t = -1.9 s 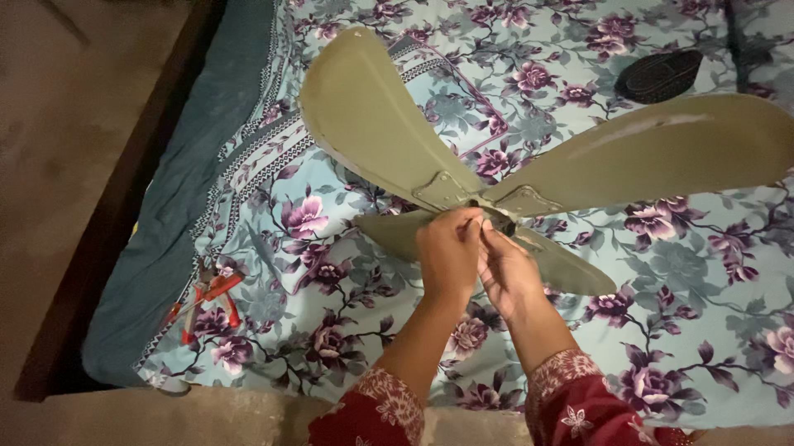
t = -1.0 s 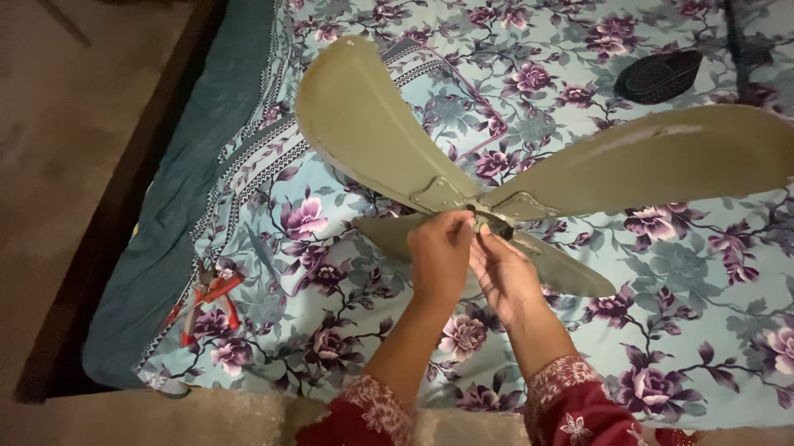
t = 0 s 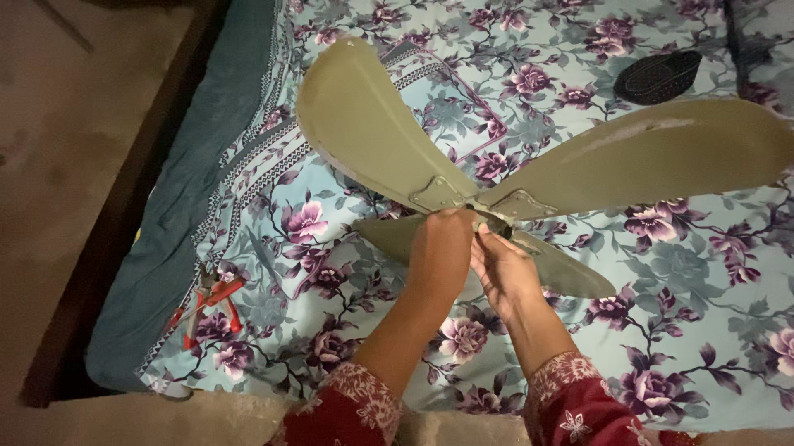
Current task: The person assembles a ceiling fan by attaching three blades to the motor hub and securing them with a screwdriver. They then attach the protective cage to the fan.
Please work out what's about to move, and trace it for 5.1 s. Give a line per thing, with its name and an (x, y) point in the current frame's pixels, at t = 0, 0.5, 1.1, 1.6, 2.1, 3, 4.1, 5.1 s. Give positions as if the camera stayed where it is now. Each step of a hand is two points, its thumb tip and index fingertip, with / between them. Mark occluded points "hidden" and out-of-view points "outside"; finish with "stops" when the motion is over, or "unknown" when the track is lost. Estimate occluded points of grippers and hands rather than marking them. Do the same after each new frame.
left hand: (468, 225)/(466, 228) (464, 235)/(464, 230) (458, 238)/(453, 233) (464, 236)/(452, 236) (465, 235)/(461, 236) (477, 239)/(465, 236) (475, 229)/(460, 234) (467, 237)/(456, 238)

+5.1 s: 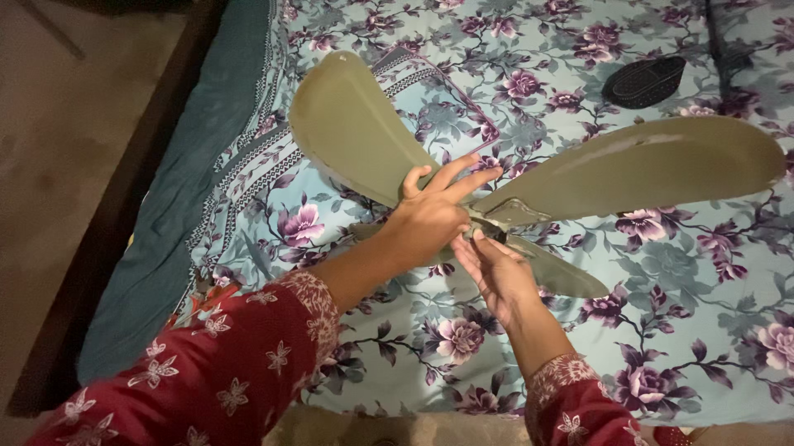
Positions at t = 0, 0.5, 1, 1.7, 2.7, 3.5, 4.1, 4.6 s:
left hand: (457, 238)/(446, 239) (460, 232)/(455, 237) (450, 239)/(446, 240) (456, 232)/(450, 234) (463, 228)/(457, 234) (467, 222)/(454, 233) (464, 228)/(456, 228) (466, 228)/(458, 222)

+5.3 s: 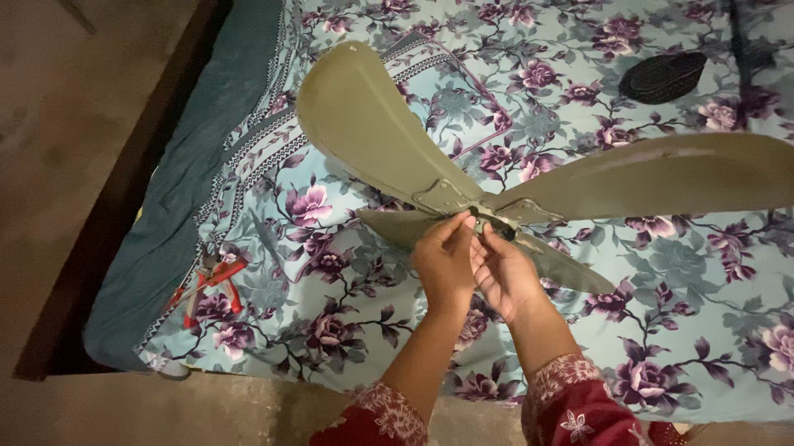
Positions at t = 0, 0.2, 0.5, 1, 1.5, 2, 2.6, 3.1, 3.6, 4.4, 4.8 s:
left hand: (470, 221)/(467, 213) (472, 225)/(464, 218) (472, 223)/(468, 214) (479, 227)/(472, 219) (476, 221)/(473, 211) (486, 221)/(472, 215) (486, 215)/(474, 214) (481, 217)/(475, 210) (484, 208)/(476, 213) (483, 217)/(476, 213) (476, 224)/(475, 209)

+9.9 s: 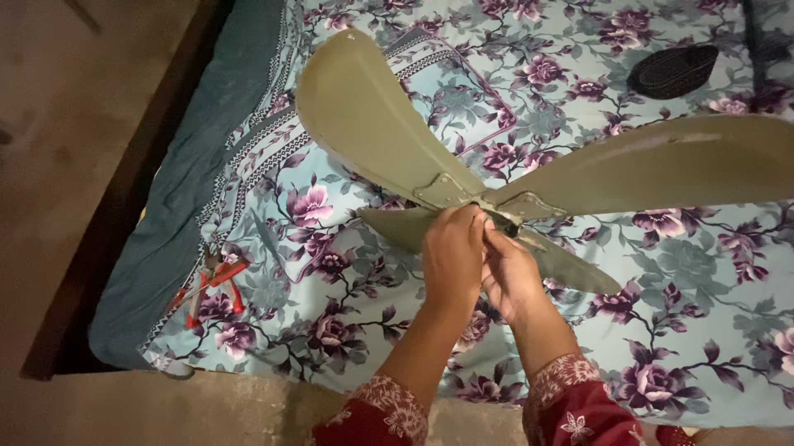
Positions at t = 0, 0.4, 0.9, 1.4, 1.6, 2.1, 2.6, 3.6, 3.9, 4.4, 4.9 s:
left hand: (478, 215)/(477, 218) (479, 221)/(476, 212) (476, 222)/(477, 212) (488, 219)/(483, 215) (483, 214)/(481, 213) (479, 214)/(478, 210) (483, 213)/(478, 213) (489, 217)/(481, 210) (484, 216)/(479, 209) (479, 218)/(476, 198) (483, 212)/(480, 201)

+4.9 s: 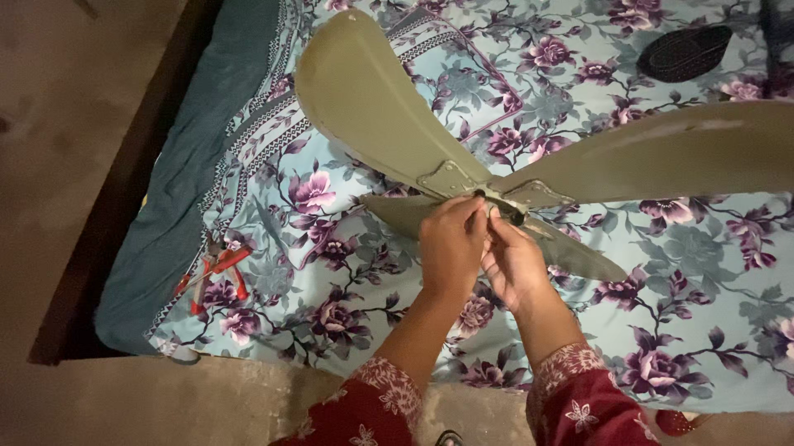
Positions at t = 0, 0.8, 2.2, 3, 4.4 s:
left hand: (482, 208)/(479, 196) (483, 208)/(480, 201) (483, 199)/(461, 211) (490, 206)/(476, 201) (479, 212)/(472, 208)

